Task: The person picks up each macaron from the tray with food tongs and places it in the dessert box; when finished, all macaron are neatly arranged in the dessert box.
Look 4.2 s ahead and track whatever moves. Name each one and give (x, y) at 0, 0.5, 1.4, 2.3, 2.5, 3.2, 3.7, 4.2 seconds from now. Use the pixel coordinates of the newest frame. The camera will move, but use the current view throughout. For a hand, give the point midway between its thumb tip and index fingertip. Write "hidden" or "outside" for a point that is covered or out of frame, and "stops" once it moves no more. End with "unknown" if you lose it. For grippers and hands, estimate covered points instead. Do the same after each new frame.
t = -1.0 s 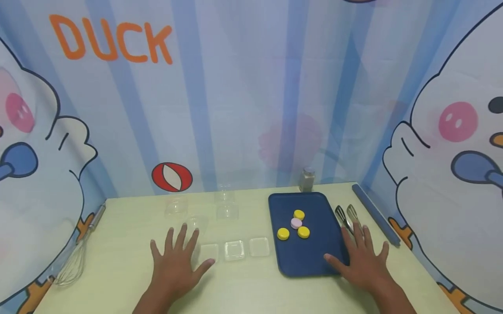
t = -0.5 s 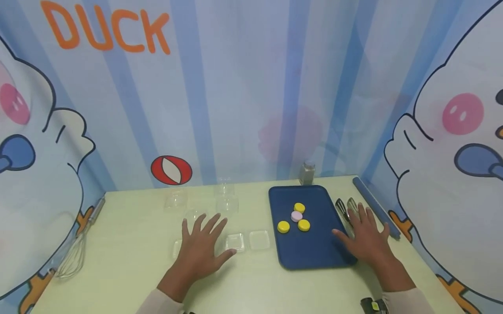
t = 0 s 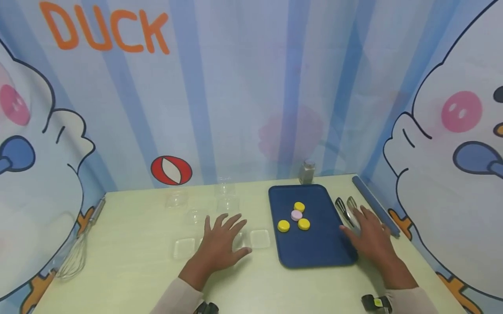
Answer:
metal food tongs: (353, 220) (353, 220) (358, 225) (359, 225) (358, 224) (351, 219) (340, 222) (334, 225)
right hand: (339, 214) (343, 216) (347, 219) (350, 220) (351, 220) (345, 214) (335, 219) (331, 223)

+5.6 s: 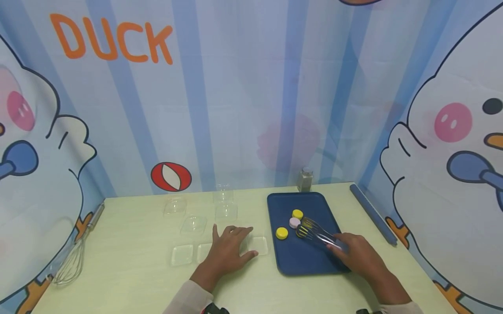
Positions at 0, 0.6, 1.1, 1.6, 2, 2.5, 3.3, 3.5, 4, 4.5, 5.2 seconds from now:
metal food tongs: (325, 239) (327, 238) (317, 234) (304, 234) (298, 235) (283, 238) (279, 241) (279, 241) (279, 241) (282, 238) (298, 233)
yellow macaron: (302, 231) (304, 228) (295, 225) (283, 226) (275, 229) (262, 234) (258, 241) stops
left hand: (254, 233) (254, 233) (254, 233) (254, 232) (254, 233) (254, 233) (254, 233) (254, 233) (254, 233) (252, 232) (232, 234)
right hand: (323, 237) (325, 235) (317, 232) (306, 231) (299, 232) (287, 236) (281, 238) (281, 238) (281, 238) (285, 235) (300, 231)

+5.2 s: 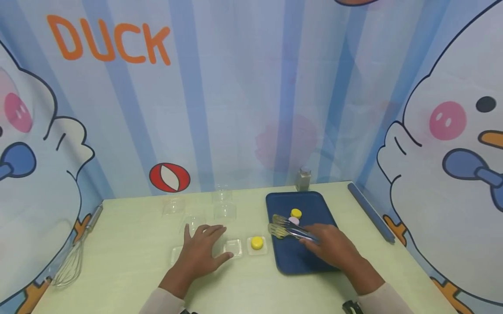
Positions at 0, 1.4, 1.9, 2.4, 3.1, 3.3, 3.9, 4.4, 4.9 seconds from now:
metal food tongs: (297, 232) (302, 235) (302, 235) (301, 232) (293, 227) (288, 228) (267, 233) (257, 239) (254, 241)
yellow macaron: (281, 233) (281, 233) (281, 232) (281, 227) (272, 223) (266, 223) (246, 230) (235, 237) (233, 243)
right hand: (298, 230) (303, 232) (303, 232) (302, 229) (294, 225) (289, 224) (271, 230) (261, 234) (257, 237)

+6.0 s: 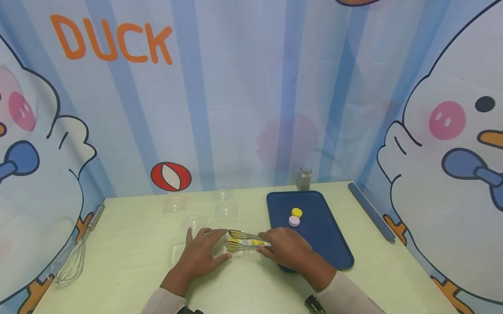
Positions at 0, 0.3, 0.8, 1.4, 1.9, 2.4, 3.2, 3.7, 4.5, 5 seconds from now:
metal food tongs: (253, 242) (253, 241) (259, 239) (273, 233) (285, 222) (303, 213) (314, 213) (314, 213) (313, 213) (307, 210)
left hand: (230, 235) (230, 236) (223, 234) (207, 238) stops
right hand: (256, 238) (256, 237) (262, 234) (275, 229) (287, 220) (303, 212) (313, 214) (312, 213) (312, 211) (306, 211)

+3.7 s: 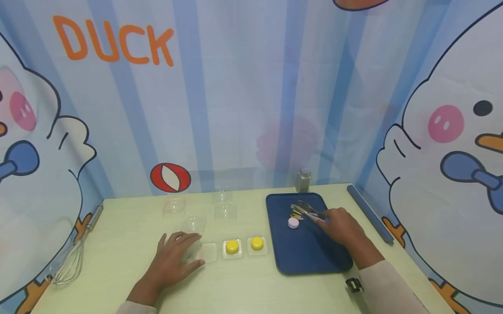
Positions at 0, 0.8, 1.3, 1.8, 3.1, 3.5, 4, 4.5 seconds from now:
metal food tongs: (314, 215) (313, 214) (306, 212) (293, 215) (247, 233) (235, 238) (228, 241) (225, 242)
yellow macaron: (296, 215) (296, 212) (288, 208) (274, 209) (227, 230) (213, 237) (207, 242) (206, 247)
right hand: (312, 215) (312, 213) (305, 212) (292, 214) (251, 231) (240, 235) (235, 239) (234, 241)

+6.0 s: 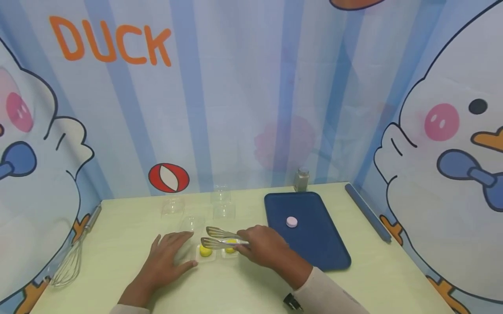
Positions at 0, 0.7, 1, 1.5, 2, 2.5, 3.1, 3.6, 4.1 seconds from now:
metal food tongs: (229, 240) (251, 236) (259, 236) (279, 230) (306, 221) (312, 223) stops
left hand: (199, 240) (185, 241) stops
right hand: (236, 236) (256, 232) (262, 232) (281, 228) (306, 221) (312, 224) (309, 226) stops

